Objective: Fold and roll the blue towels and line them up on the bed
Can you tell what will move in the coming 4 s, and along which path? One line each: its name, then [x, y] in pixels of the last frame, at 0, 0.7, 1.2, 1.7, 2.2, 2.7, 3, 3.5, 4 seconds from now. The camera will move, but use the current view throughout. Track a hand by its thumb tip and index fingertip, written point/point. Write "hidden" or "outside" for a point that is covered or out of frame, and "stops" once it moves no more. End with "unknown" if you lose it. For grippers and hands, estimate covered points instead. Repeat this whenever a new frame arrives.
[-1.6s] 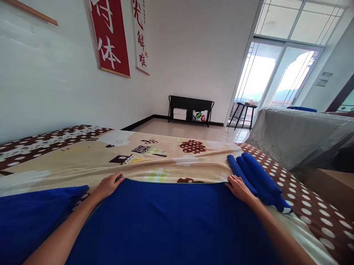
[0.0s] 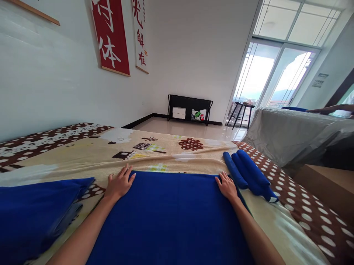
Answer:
right hand: [216, 179]/[217, 174] outside/[254, 241] [182, 258]/[183, 232] unknown

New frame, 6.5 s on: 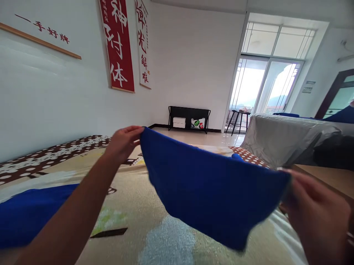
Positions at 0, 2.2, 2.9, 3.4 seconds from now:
blue towel with green trim: [210, 190] [186, 237] stops
right hand: [270, 204]/[262, 183] [228, 236]/[226, 223] [209, 192]/[212, 184] outside/[238, 257]

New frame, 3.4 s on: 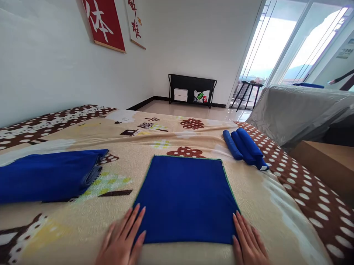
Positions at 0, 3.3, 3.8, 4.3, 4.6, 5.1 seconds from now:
blue towel with green trim: [187, 199] hidden [185, 192] [187, 195] [186, 193] [186, 187]

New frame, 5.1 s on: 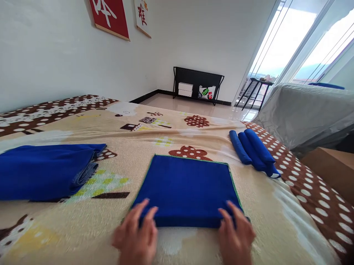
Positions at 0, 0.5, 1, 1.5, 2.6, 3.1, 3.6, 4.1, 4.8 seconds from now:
blue towel with green trim: [189, 193] [189, 191] [189, 191] [188, 191] [187, 194] [187, 194] [188, 195] [186, 200] [187, 201]
left hand: [152, 220]/[158, 207] [145, 227]/[151, 207] [141, 219]/[149, 200] [132, 222]/[142, 212] [153, 215]/[162, 197] [136, 207]/[146, 193] unknown
right hand: [223, 221]/[219, 209] [225, 233]/[228, 211] [236, 229]/[237, 206] [239, 224]/[235, 214] [219, 220]/[219, 201] [234, 213]/[235, 197] [245, 227]/[238, 215] [244, 216]/[239, 213] [232, 219]/[235, 199]

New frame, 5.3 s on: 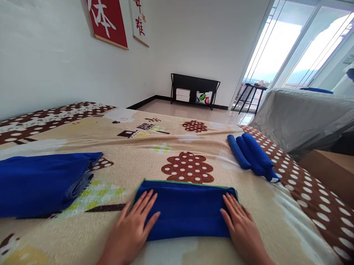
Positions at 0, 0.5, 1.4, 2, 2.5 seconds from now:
left hand: [160, 216]/[162, 195] [125, 240]/[139, 225] [151, 221]/[154, 204] [148, 215]/[148, 196] [130, 232]/[143, 216]
right hand: [220, 214]/[220, 196] [248, 239]/[238, 224] [226, 220]/[229, 204] [226, 217]/[228, 199] [247, 232]/[237, 218]

